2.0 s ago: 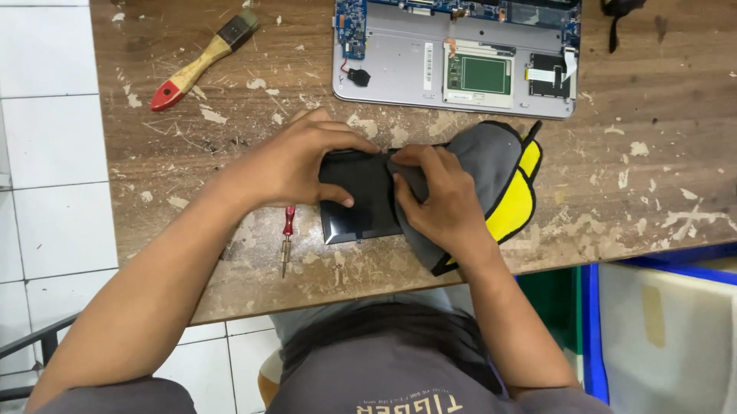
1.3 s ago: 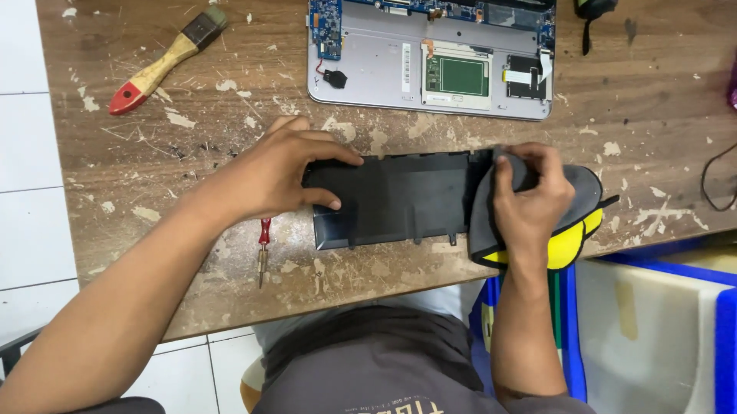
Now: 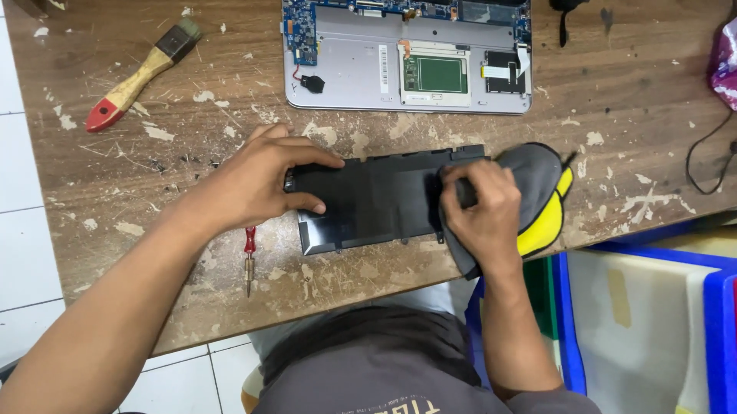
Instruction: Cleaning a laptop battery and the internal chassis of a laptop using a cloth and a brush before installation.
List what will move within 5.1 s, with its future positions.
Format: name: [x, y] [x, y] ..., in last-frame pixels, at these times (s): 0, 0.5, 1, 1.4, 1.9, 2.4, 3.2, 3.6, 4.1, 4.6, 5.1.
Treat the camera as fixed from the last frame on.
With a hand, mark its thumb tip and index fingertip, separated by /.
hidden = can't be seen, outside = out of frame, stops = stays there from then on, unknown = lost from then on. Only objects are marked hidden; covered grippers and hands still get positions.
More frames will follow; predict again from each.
black laptop battery: [391, 199] [392, 199] [392, 199] [393, 200] [390, 200] [366, 205] [389, 198] [392, 195] [397, 201] [362, 207] [336, 210]
gray and yellow cloth: [521, 201] [522, 216] [553, 221] [545, 217] [494, 207] [457, 201] [461, 223] [449, 225] [558, 222] [459, 198] [438, 196]
left hand: [328, 216]/[336, 168] [328, 217]/[333, 168] [328, 218]/[336, 170] [328, 216]/[334, 170] [329, 217]/[335, 169] [324, 220]/[338, 174] [326, 217]/[338, 172] [323, 221]/[343, 168] [323, 222]/[342, 169] [329, 221]/[344, 168] [325, 217]/[324, 142]
right hand: [449, 180]/[447, 185] [462, 178]/[459, 179] [508, 168]/[505, 166] [486, 174]/[482, 177] [425, 172]/[422, 171] [380, 184]/[369, 185] [379, 235]/[376, 242] [359, 235]/[365, 246] [528, 182]/[528, 190] [377, 188]/[376, 194] [351, 180]/[347, 174]

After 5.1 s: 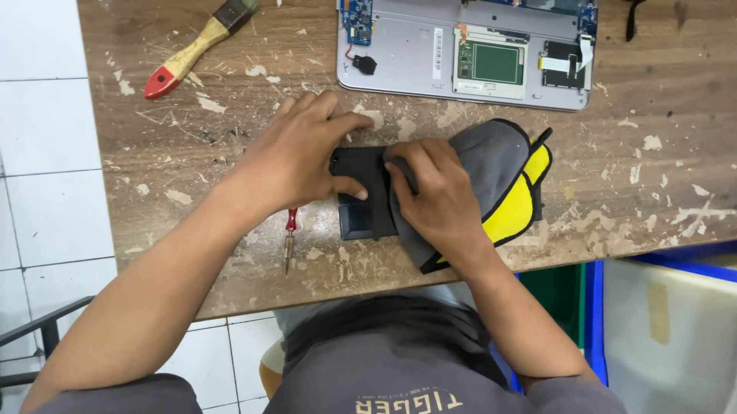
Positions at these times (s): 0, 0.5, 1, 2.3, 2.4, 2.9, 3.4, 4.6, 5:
black laptop battery: [374, 193] [359, 212] [490, 181] [402, 197] [418, 185] [432, 175] [434, 190] stops
gray and yellow cloth: [484, 186] [461, 176] [422, 177] [507, 196] [508, 211] [442, 229] [598, 227] [565, 208] [586, 211]
left hand: [363, 198]/[368, 123] [338, 202]/[371, 143] [323, 164]/[365, 136] [324, 171]/[359, 141] [323, 170]/[359, 141] [321, 166]/[363, 138] [321, 168]/[362, 140] [311, 163]/[361, 137] [309, 164]/[359, 139]
right hand: [394, 163]/[392, 157] [367, 161]/[365, 157] [339, 214]/[341, 219] [420, 180]/[424, 191] [419, 204]/[425, 219] [342, 230]/[349, 240] [553, 177]/[551, 182] [491, 161]/[488, 166] [524, 158]/[521, 160]

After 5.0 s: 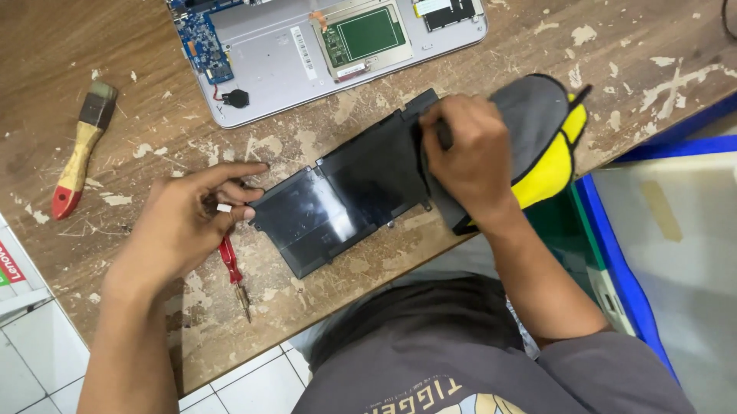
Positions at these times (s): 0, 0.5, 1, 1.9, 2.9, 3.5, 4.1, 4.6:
black laptop battery: [359, 184] [359, 184] [348, 187] [354, 186] [358, 177] [367, 183] [323, 209] [356, 182]
gray and yellow cloth: [518, 149] [512, 152] [469, 157] [480, 151] [452, 182] [566, 131] [431, 165] [465, 164]
left hand: [228, 217]/[264, 173] [243, 217]/[264, 172] [239, 218]/[267, 175] [240, 222]/[267, 174] [240, 219]/[267, 174] [228, 220]/[264, 174] [236, 219]/[264, 172] [237, 220]/[266, 172]
right hand: [436, 119]/[431, 124] [430, 127]/[423, 129] [377, 142]/[372, 150] [395, 132]/[388, 142] [351, 201]/[360, 214] [485, 91]/[493, 106] [331, 184]/[336, 195] [374, 203]/[373, 204]

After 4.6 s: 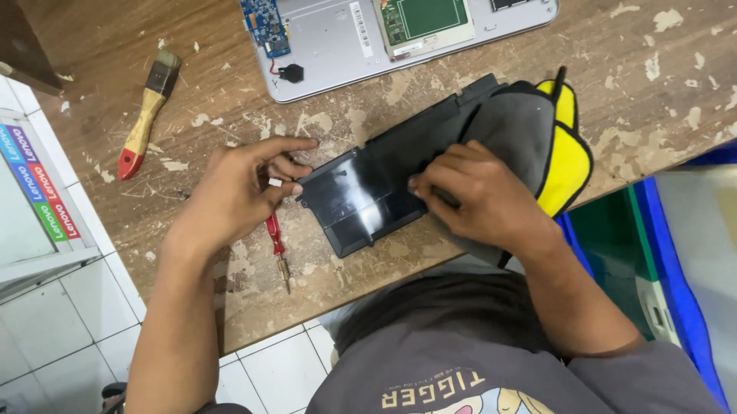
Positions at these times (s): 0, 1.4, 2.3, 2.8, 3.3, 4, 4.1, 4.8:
black laptop battery: [403, 167] [410, 167] [408, 167] [400, 168] [405, 170] [401, 173] [400, 174] [340, 223]
gray and yellow cloth: [522, 155] [631, 130] [596, 135] [534, 146] [579, 123] [562, 119] [522, 126] [401, 173]
right hand: [420, 189]/[419, 190] [539, 90]/[537, 107] [495, 112]/[495, 131] [436, 155]/[437, 170] [486, 87]/[479, 107] [475, 84]/[486, 113] [429, 125]/[448, 146] [327, 177]/[330, 198]

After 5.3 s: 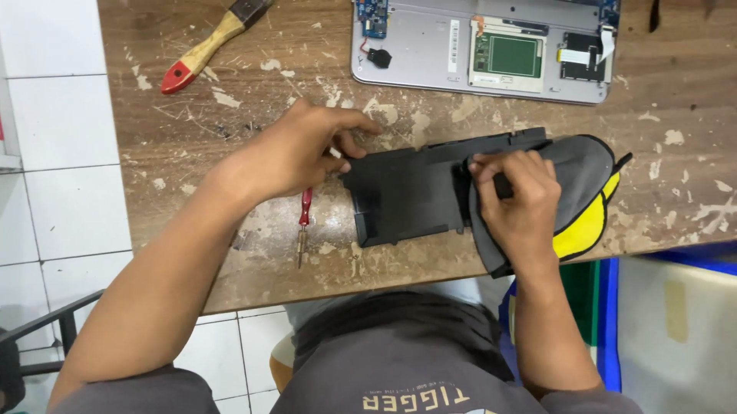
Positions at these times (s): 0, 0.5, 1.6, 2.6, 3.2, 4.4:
black laptop battery: [447, 186] [439, 185] [451, 184] [473, 186] [484, 191] [516, 180]
gray and yellow cloth: [558, 198] [534, 200] [602, 207] [629, 195] stops
left hand: [340, 169]/[374, 139] [342, 170]/[375, 136] [342, 170]/[374, 134] [388, 253]/[425, 148] [410, 210]/[455, 162] [428, 195]/[454, 174]
right hand: [473, 161]/[482, 185] [449, 174]/[456, 195] [534, 165]/[541, 185] [554, 176]/[573, 125] [529, 187]/[528, 159] [592, 245]/[529, 152]

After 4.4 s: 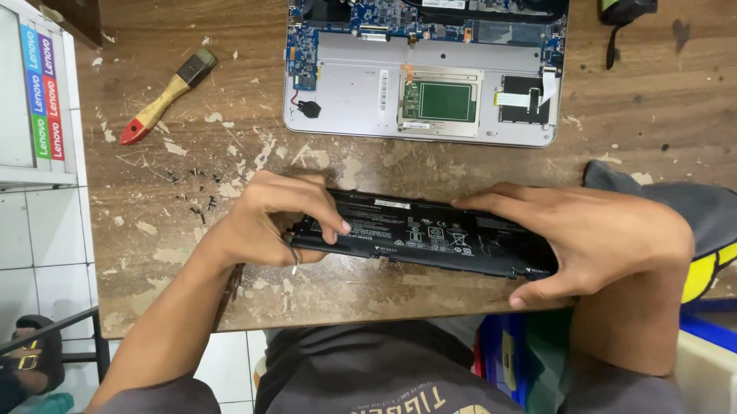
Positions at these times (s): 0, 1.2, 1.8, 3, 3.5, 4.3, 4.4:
black laptop battery: [426, 233] [483, 143] [454, 123] [445, 137] [438, 125] [418, 121] [421, 128]
open silver laptop chassis: [424, 60] [424, 55] [418, 79] [417, 114] stops
left hand: [334, 246]/[346, 230] [390, 194]/[384, 150] [373, 206]/[398, 179] [362, 233]/[358, 240] [253, 155]/[273, 153] [246, 165]/[267, 184] [246, 149]/[256, 165]
right hand: [510, 304]/[455, 202] [578, 218]/[561, 122] [534, 185]/[521, 107] [523, 189]/[506, 121] [514, 182]/[507, 111] [487, 188]/[503, 105] [497, 189]/[505, 109]

